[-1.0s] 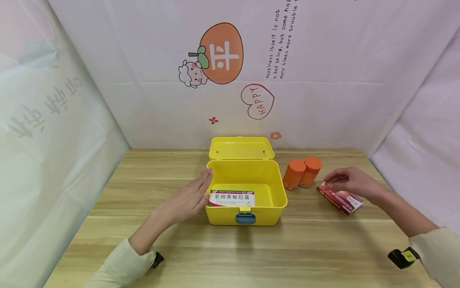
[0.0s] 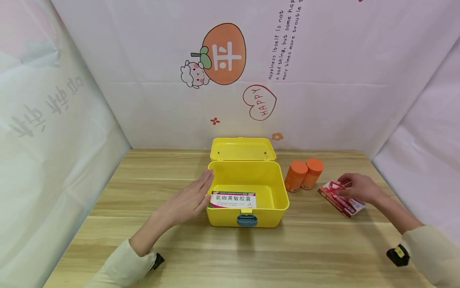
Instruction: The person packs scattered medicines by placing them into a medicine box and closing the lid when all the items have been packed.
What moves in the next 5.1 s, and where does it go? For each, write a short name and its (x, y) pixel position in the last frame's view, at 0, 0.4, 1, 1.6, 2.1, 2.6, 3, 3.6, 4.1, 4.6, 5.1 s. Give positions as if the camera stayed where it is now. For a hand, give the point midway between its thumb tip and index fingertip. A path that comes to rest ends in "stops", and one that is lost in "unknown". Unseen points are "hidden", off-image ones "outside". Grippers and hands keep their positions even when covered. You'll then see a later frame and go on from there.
red and white medicine carton: (341, 198) (341, 199) (342, 199) (342, 200) (342, 202) (341, 203) (341, 203) (335, 201) (328, 197) (320, 194) (307, 191)
right hand: (342, 188) (342, 191) (341, 191) (341, 190) (339, 193) (335, 193) (336, 191) (329, 187) (323, 181) (316, 179) (303, 178)

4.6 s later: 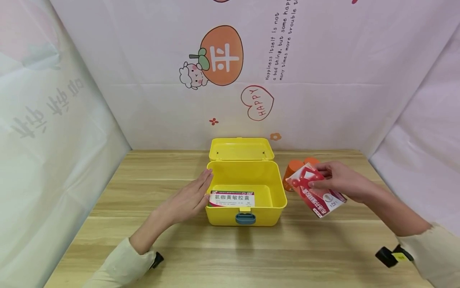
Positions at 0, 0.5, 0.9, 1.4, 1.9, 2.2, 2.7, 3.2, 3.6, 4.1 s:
red and white medicine carton: (316, 190) (303, 187) (295, 186) (285, 184) (273, 183) (268, 183) (256, 183) (246, 184) (240, 189) (233, 194)
right hand: (313, 177) (300, 176) (293, 174) (282, 171) (271, 170) (266, 170) (254, 172) (242, 175) (236, 181) (229, 187)

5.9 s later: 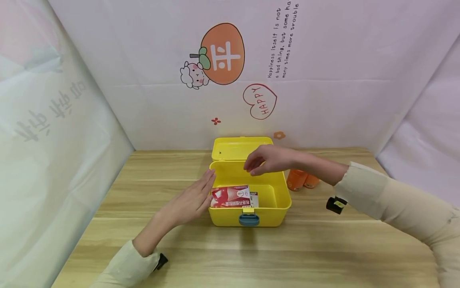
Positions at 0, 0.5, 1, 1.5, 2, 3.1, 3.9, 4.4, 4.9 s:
orange medicine bottle: (312, 180) (312, 180) (312, 180) (312, 180) (312, 180) (315, 173) (317, 173) (320, 171) (325, 169)
right hand: (253, 173) (267, 171) (280, 169) (294, 165) (308, 162) (316, 167) (321, 167) (326, 165) (332, 162)

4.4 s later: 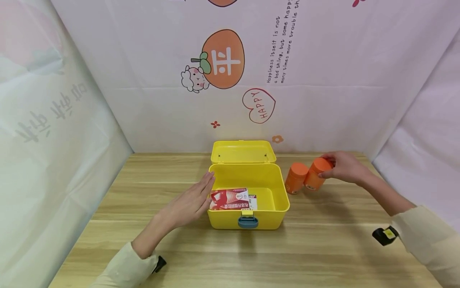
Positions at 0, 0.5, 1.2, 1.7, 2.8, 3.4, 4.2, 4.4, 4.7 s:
orange medicine bottle: (318, 174) (322, 172) (322, 172) (315, 175) (288, 181) (280, 187) (272, 190) stops
right hand: (323, 168) (329, 166) (328, 165) (320, 167) (293, 174) (284, 181) (275, 186) (274, 187) (274, 189)

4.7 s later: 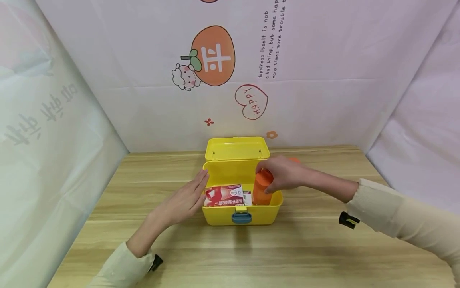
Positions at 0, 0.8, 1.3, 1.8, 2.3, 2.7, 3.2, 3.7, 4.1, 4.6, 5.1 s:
orange medicine bottle: (263, 188) (260, 194) (261, 195) (266, 197) stops
orange medicine bottle: (293, 161) (293, 161) (293, 161) (293, 161) (293, 161) (293, 161) (293, 161) (294, 171) (298, 169) (295, 167) (295, 166)
right hand: (266, 185) (263, 197) (265, 198) (270, 190) (285, 168) (297, 159) (296, 165) (296, 167) (299, 164) (300, 161) (299, 156)

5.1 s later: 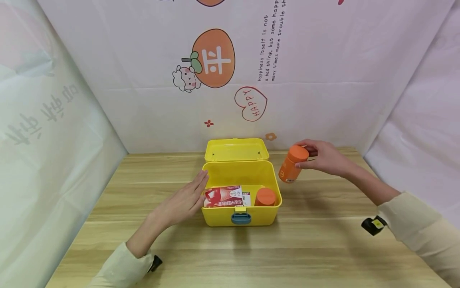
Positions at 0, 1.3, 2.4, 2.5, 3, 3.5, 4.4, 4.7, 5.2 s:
orange medicine bottle: (293, 164) (272, 162) (255, 169) (255, 171) (254, 177) (252, 181) (255, 185) (260, 183) (260, 183)
right hand: (298, 158) (278, 155) (259, 167) (260, 168) (260, 174) (258, 182) (260, 184) (261, 174) (275, 150)

